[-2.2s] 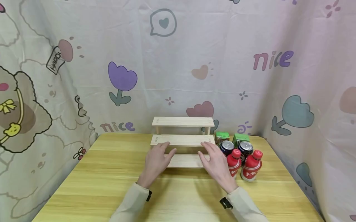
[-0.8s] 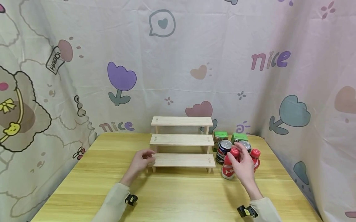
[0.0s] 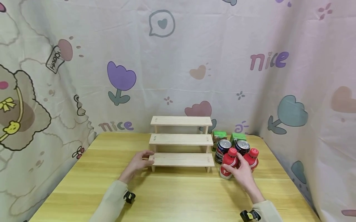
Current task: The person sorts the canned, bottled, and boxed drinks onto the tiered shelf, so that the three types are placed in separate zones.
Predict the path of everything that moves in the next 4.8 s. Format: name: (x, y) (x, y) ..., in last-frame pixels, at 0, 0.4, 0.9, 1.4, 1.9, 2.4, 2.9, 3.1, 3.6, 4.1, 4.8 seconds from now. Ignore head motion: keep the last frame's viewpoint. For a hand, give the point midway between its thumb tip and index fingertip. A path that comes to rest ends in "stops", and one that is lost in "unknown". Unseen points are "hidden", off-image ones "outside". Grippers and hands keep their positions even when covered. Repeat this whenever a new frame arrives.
red and white drink bottle: (228, 163) (227, 164) (225, 160) (221, 153) (206, 152) (198, 145) (195, 142) (192, 139) (184, 130) (181, 124) (175, 110)
right hand: (226, 159) (224, 159) (224, 154) (220, 147) (204, 145) (196, 138) (193, 135) (189, 133) (180, 124) (177, 116) (171, 103)

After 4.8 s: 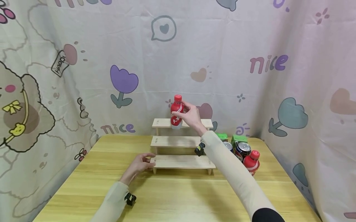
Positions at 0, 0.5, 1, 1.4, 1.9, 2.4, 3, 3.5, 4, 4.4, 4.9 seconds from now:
right hand: (172, 105) (170, 103) (170, 103) (169, 102) (170, 102) (175, 107) (185, 119) (198, 127) (213, 132) (227, 135) (240, 139)

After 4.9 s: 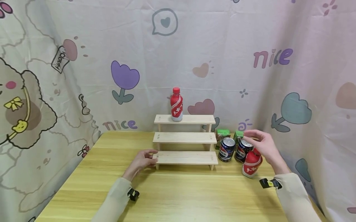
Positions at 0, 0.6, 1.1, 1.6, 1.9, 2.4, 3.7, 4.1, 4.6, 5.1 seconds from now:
red and white drink bottle: (252, 163) (252, 163) (254, 162) (253, 163) (251, 162) (247, 153) (217, 131) (214, 125) (208, 116) (201, 111)
right hand: (243, 136) (250, 150) (250, 158) (251, 156) (251, 155) (246, 145) (215, 123) (211, 116) (203, 108) (196, 103)

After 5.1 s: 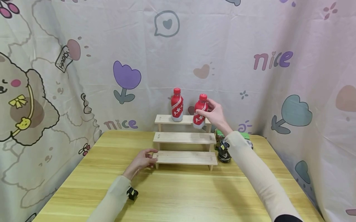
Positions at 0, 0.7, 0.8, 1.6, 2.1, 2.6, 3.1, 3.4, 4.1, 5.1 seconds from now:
red and white drink bottle: (201, 112) (197, 106) stops
right hand: (196, 104) (192, 99) (192, 99) (190, 98) (193, 98) (199, 103) (205, 111) (209, 118) (222, 133) (221, 143)

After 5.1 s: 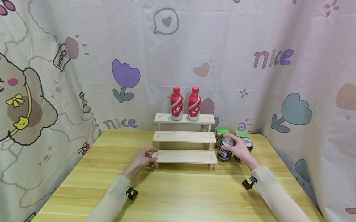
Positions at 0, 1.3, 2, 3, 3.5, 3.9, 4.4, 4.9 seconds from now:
dark blue Pepsi can: (225, 149) (225, 148) (219, 143) (192, 133) (184, 128) (180, 127) (177, 127) (176, 127)
right hand: (221, 142) (222, 142) (216, 135) (187, 126) (179, 123) (173, 122) (171, 120) (171, 120)

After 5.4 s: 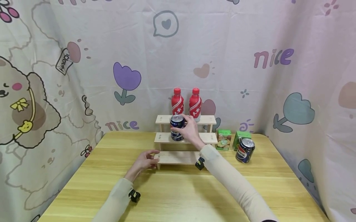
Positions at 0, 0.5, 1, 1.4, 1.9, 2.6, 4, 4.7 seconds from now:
right hand: (172, 121) (177, 124) (188, 137) (199, 139) (217, 140) (242, 137) (244, 148) (241, 145)

